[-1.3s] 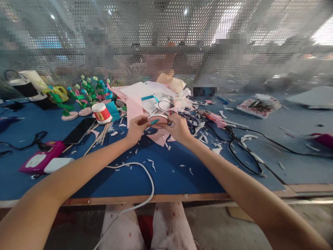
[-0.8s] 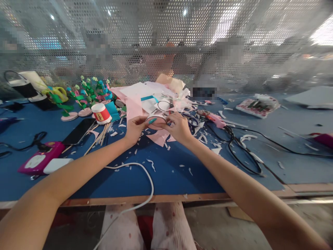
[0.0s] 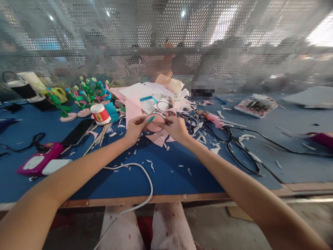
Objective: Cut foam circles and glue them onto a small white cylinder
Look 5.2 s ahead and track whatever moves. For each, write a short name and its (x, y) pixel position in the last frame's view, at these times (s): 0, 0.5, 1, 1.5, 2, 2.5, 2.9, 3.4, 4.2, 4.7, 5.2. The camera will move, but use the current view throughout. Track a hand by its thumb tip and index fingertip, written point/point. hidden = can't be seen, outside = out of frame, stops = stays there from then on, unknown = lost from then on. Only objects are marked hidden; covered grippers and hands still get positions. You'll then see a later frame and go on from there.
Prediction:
left hand: (152, 120)/(150, 120) (154, 121)/(152, 118) (154, 122)/(151, 122) (154, 123)/(150, 115) (155, 124)/(151, 121) (156, 125)/(151, 125) (155, 123)/(151, 125) (158, 128)/(153, 125) (157, 130)/(152, 128) (153, 122)/(148, 121) (154, 124)/(150, 125)
right hand: (155, 122)/(168, 128) (156, 124)/(168, 127) (153, 126)/(166, 129) (155, 122)/(169, 128) (156, 120)/(166, 126) (157, 120)/(166, 126) (157, 120)/(166, 125) (158, 120)/(165, 124) (158, 120)/(160, 119) (156, 121)/(165, 126) (156, 121)/(163, 123)

